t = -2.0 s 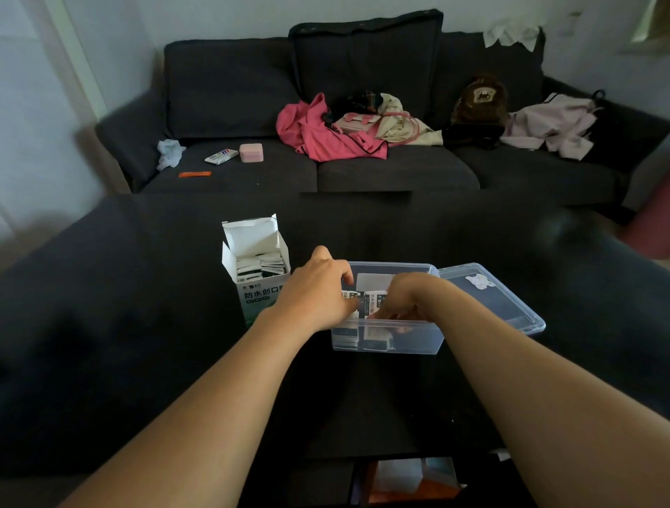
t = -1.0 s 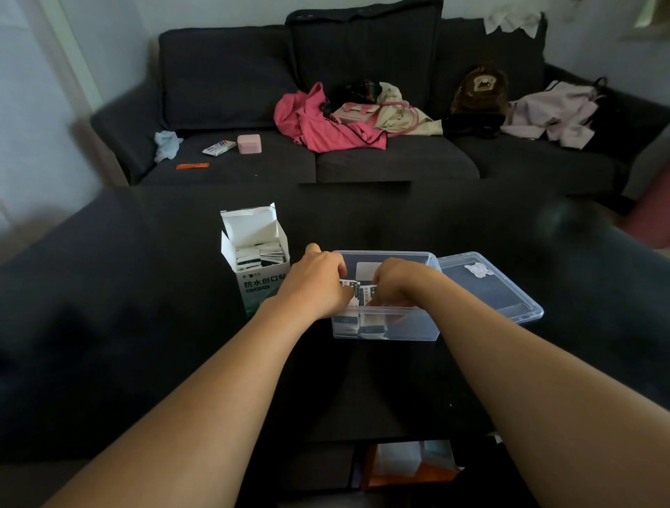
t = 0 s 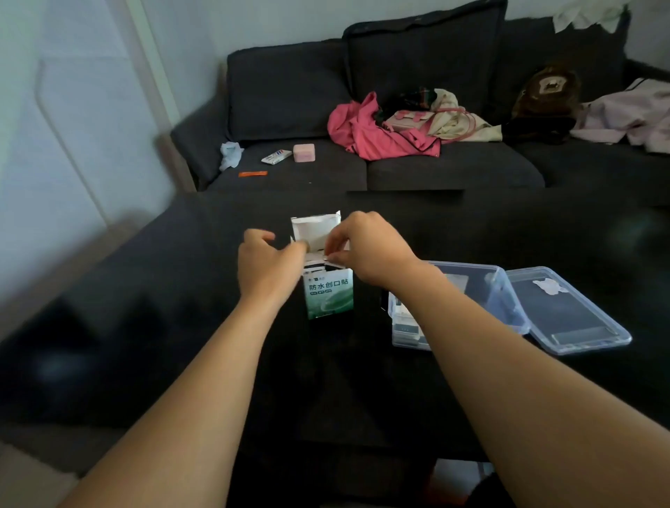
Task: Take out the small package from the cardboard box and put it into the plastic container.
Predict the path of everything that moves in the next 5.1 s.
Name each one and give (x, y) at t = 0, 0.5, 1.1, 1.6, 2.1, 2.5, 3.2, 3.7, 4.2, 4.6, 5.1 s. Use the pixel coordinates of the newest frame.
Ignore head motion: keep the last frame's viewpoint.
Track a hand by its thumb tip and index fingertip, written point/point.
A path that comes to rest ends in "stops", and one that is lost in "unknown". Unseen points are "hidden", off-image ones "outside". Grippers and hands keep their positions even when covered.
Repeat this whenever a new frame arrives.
stack of white and green bandage packets: hidden hidden hidden (324, 253) (330, 219) (370, 234) (382, 207) (371, 206) (357, 208) (402, 221) (402, 235)
left hand: (299, 241)/(273, 234) (301, 266)/(302, 265) (306, 255)/(303, 267) (290, 221)/(299, 258) (336, 217)/(338, 215) (368, 229)/(379, 230) (364, 202)/(398, 214) (381, 190)/(395, 213) (366, 210)/(378, 213) (406, 241)/(411, 230) (413, 232)/(413, 243)
right hand: (330, 257)/(326, 255) (324, 268)/(315, 267) (333, 262)/(316, 260) (331, 238)/(320, 233) (342, 193)/(333, 185) (373, 225)/(373, 225) (393, 215)/(386, 227) (390, 217)/(381, 232) (379, 224)/(378, 235) (391, 206)/(389, 193) (402, 199)/(398, 222)

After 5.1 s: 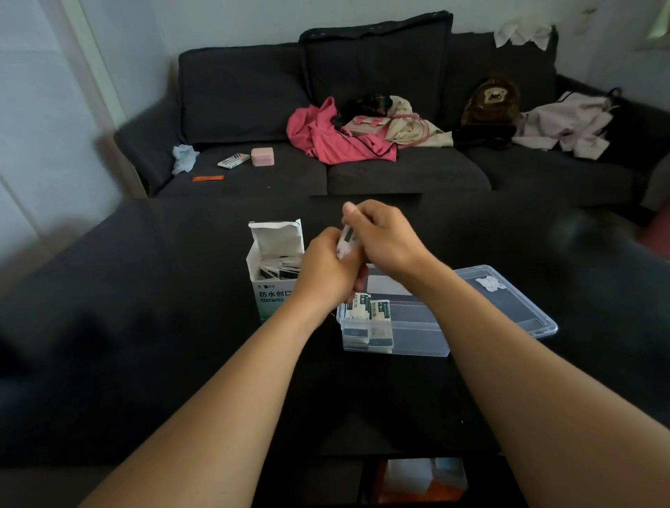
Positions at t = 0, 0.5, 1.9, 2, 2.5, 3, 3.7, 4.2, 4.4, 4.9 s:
stack of white and green bandage packets: (347, 241) (362, 241) (372, 310) (371, 311) (367, 312) (366, 314) (354, 315) stops
left hand: (359, 237)/(359, 249) (381, 254)/(356, 239) (351, 305)/(358, 295) (348, 306)/(356, 294) (344, 314)/(352, 302) (341, 312)/(353, 301) (337, 252)/(342, 247) (257, 272)/(259, 282) (253, 275)/(259, 285) (255, 261)/(257, 281)
right hand: (346, 206)/(345, 228) (359, 244)/(351, 245) (376, 316)/(368, 295) (378, 317)/(369, 296) (371, 316)/(370, 298) (373, 318)/(368, 295) (352, 267)/(348, 256) (271, 271)/(278, 266) (289, 269)/(273, 268) (282, 266)/(268, 267)

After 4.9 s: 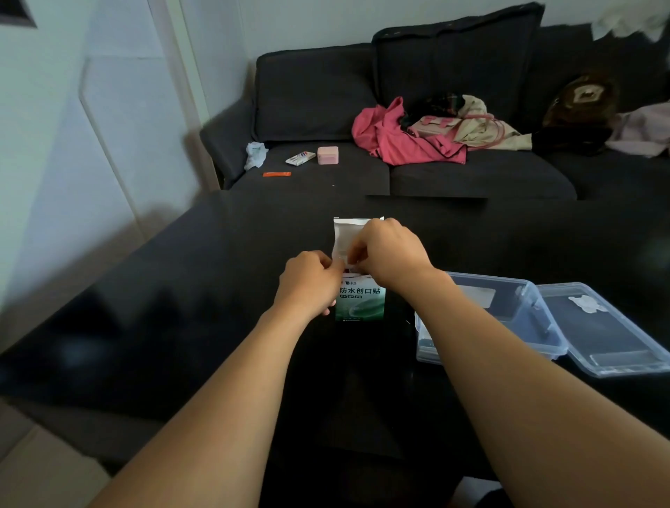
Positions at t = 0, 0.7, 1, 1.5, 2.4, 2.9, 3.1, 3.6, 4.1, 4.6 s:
stack of white and green bandage packets: hidden (357, 258) (362, 253) (364, 215) (464, 240) (475, 237) (470, 243) (480, 254) (488, 267) (497, 326)
left hand: (339, 256)/(338, 275) (350, 258)/(340, 238) (351, 248)/(343, 250) (331, 206)/(336, 204) (473, 262)/(478, 258) (474, 275)/(454, 251) (471, 263)/(455, 249) (491, 281)/(468, 254) (501, 300)/(476, 263) (440, 305)/(437, 288)
right hand: (362, 263)/(349, 263) (356, 239)/(357, 240) (369, 236)/(364, 232) (414, 205)/(411, 198) (438, 228)/(440, 213) (453, 232)/(457, 236) (446, 228)/(449, 238) (465, 265)/(461, 258) (473, 276)/(471, 269) (489, 330)/(487, 322)

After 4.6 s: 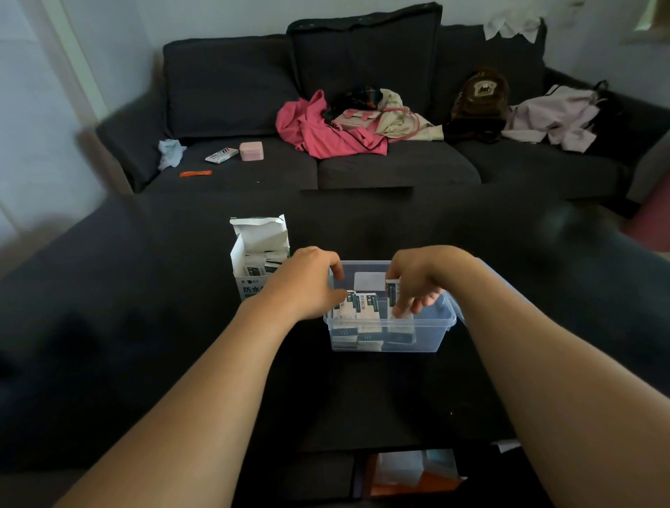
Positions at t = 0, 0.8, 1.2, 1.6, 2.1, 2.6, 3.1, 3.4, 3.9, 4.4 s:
stack of white and green bandage packets: (399, 306) (392, 317) stops
left hand: (347, 293)/(343, 277) (344, 304)/(348, 289) (351, 280)/(345, 279) (230, 223)/(222, 210) (233, 263)/(240, 273) (233, 236)/(233, 267) (258, 270)/(242, 247) (234, 260)/(236, 246) (237, 268)/(252, 254) (244, 268)/(267, 264)
right hand: (394, 311)/(394, 304) (394, 319)/(387, 306) (391, 291)/(387, 279) (283, 253)/(273, 252) (263, 259)/(254, 258) (269, 249)/(260, 244) (278, 262)/(269, 251) (287, 262)/(265, 260) (276, 262)/(259, 263) (268, 267)/(261, 269)

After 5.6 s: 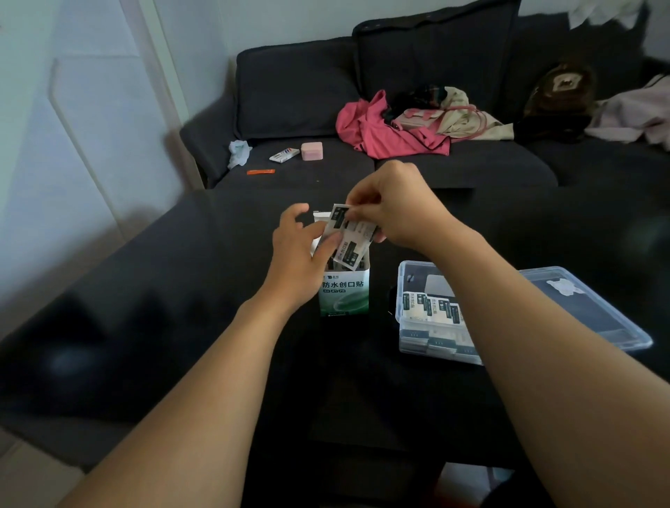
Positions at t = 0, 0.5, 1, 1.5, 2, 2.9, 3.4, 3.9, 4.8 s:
stack of white and green bandage packets: (350, 237) (375, 190) (409, 204) (471, 207) (466, 231) (480, 228) (467, 239) (472, 248) (468, 316)
left hand: (338, 236)/(342, 237) (348, 207)/(362, 205) (405, 191)/(423, 204) (468, 235)/(474, 227) (451, 253)/(453, 254) (475, 259)/(473, 264) (470, 250)/(479, 265) (488, 272)/(467, 251) (442, 310)/(452, 306)
right hand: (352, 213)/(352, 212) (414, 179)/(411, 178) (442, 217)/(438, 217) (436, 212)/(481, 160) (450, 218)/(448, 229) (463, 212)/(447, 222) (464, 217)/(456, 224) (463, 264)/(454, 248) (468, 322)/(449, 306)

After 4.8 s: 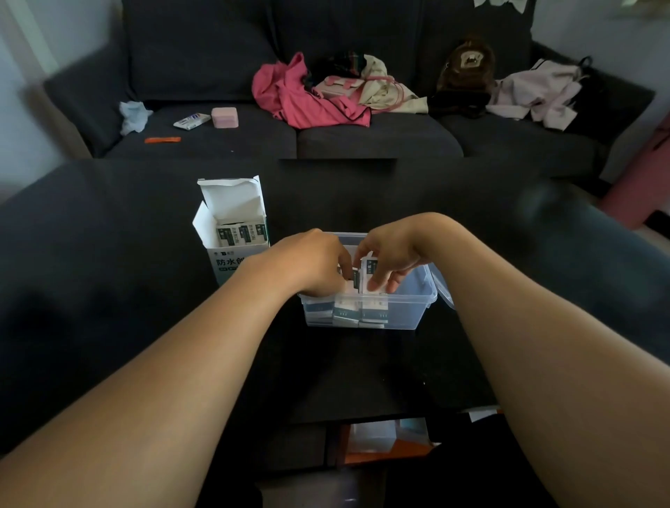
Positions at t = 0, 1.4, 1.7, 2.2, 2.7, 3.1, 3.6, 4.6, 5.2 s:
stack of white and green bandage packets: (373, 283) (372, 285) (372, 284) (369, 282) (366, 274) (352, 261) (345, 275) (354, 281) (352, 282)
left hand: (346, 279)/(356, 274) (337, 280)/(352, 274) (337, 281)/(351, 271) (338, 282)/(351, 268) (335, 284)/(349, 269) (327, 254)/(342, 248) (340, 274)/(348, 238) (331, 281)/(350, 257) (341, 286)/(351, 260)
right hand: (371, 288)/(356, 275) (372, 278)/(360, 257) (375, 276)/(361, 261) (376, 268)/(365, 259) (366, 263)/(358, 260) (360, 246)/(351, 250) (351, 268)/(345, 265) (374, 283)/(363, 263) (357, 287)/(363, 272)

